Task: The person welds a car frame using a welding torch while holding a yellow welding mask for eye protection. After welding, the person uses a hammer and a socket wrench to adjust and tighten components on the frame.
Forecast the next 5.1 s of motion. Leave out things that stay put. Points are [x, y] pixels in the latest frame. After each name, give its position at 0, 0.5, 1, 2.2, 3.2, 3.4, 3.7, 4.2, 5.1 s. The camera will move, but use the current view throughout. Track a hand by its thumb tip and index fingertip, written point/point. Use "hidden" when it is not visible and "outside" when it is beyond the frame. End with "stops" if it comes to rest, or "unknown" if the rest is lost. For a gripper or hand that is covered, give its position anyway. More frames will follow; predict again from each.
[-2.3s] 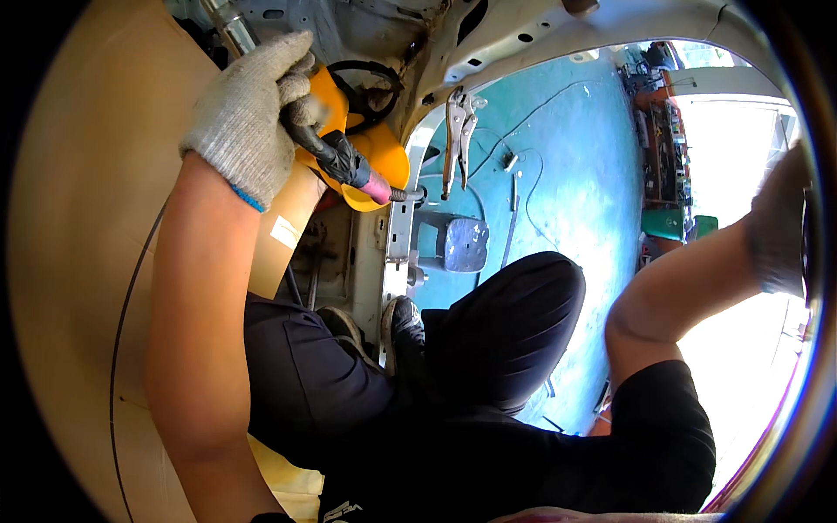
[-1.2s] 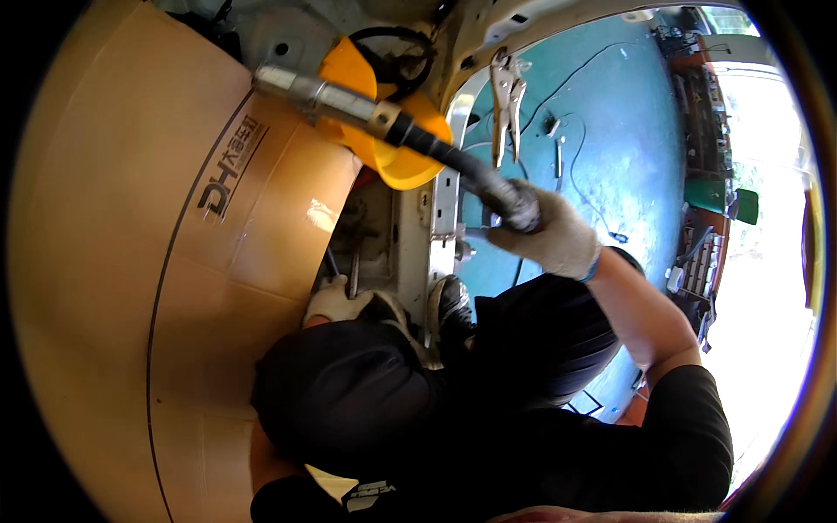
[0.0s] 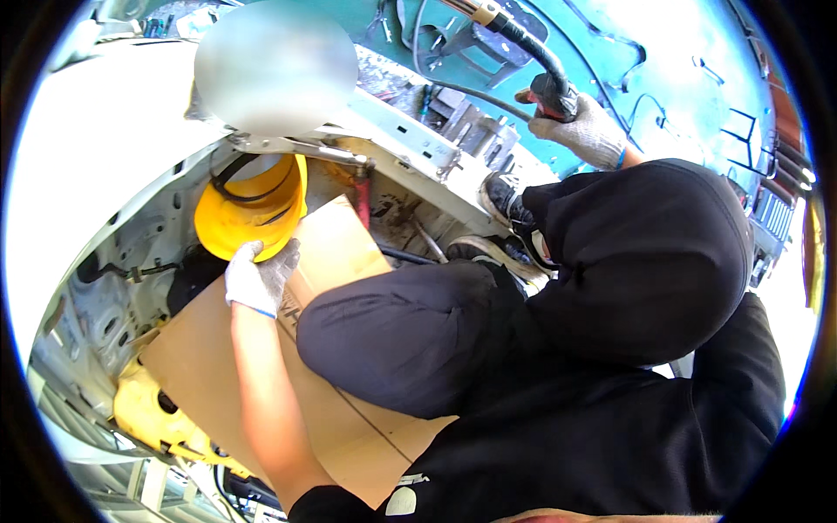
welding torch: [536, 50] [547, 70] [611, 120] [348, 81] hidden hidden hidden [355, 61] [339, 81]
yellow welding mask: [254, 207] [265, 226] [269, 228] [202, 416] [274, 220] [254, 211] [242, 214] [355, 277] [345, 284]
left hand: [258, 242]/[269, 233] [279, 274]/[280, 269] [300, 281]/[303, 275] [305, 455]/[282, 434] [356, 352]/[311, 327] [349, 354]/[296, 321] [344, 354]/[286, 322] [379, 385]/[335, 355] [378, 387]/[342, 360]
right hand: [532, 130]/[522, 102] [538, 142]/[535, 119] [596, 222]/[584, 198] [414, 141]/[411, 135] [402, 143]/[409, 136] [403, 142]/[411, 135] [398, 136]/[407, 134] [428, 124]/[424, 116] [413, 129]/[418, 127]

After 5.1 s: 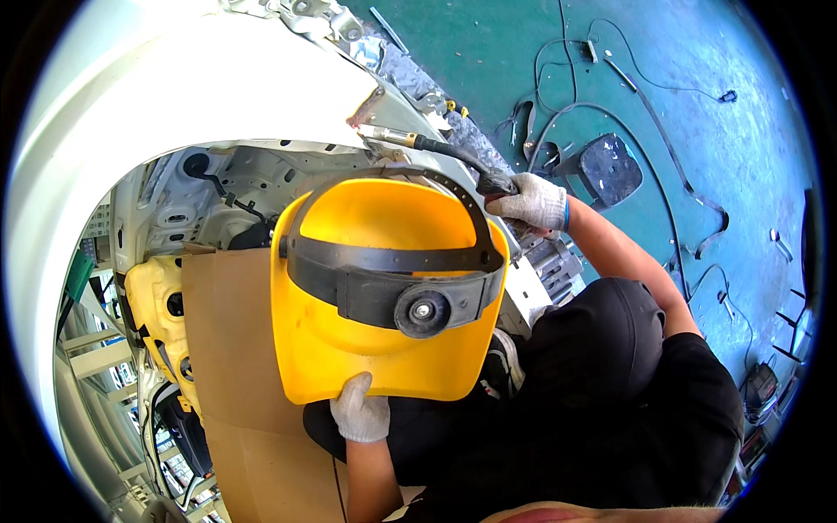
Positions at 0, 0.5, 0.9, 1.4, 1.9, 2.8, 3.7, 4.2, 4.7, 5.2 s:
welding torch: [455, 153] [461, 156] [466, 158] [455, 157] [468, 161] [491, 167] [512, 145] [523, 134] [591, 166] [562, 184]
yellow welding mask: [388, 288] [371, 216] [371, 300] [366, 298] [386, 227] [329, 300] [384, 256] [354, 280] [309, 242] [363, 222]
left hand: [363, 379]/[349, 346] [353, 327]/[341, 292] [360, 386]/[348, 354] [362, 386]/[348, 353] [359, 335]/[348, 302] [325, 384]/[321, 354] [346, 355]/[334, 325] [314, 365]/[306, 333] [297, 285]/[294, 272] [358, 267]/[365, 277]
right hand: [489, 210]/[495, 212] [490, 203]/[496, 205] [495, 215]/[493, 211] [488, 215]/[488, 215] [489, 201]/[492, 206] [516, 230]/[516, 227] [486, 204]/[490, 206] [532, 201]/[531, 201] [570, 229]/[569, 219] [551, 239]/[555, 230]

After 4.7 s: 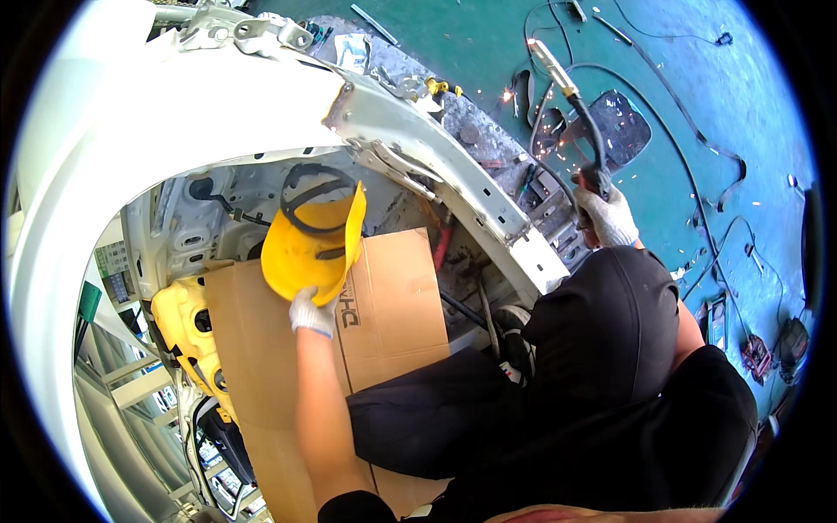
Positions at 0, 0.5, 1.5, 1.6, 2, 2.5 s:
welding torch: [588, 124] [562, 147] [537, 155] [533, 155] [540, 153] [546, 159]
yellow welding mask: [314, 242] [366, 214] stops
metal hammer: [487, 311] [487, 311] [478, 300] [474, 292] [482, 223] [433, 163]
left hand: [314, 285]/[311, 272] [372, 259]/[380, 268] [486, 306]/[477, 304] [478, 310]/[469, 306] [461, 263]/[445, 254] [404, 155]/[405, 168]
right hand: [575, 194]/[575, 183] [558, 206]/[563, 196] [549, 215]/[554, 210] [546, 215]/[551, 210] [551, 214]/[555, 204] [553, 214]/[555, 200]

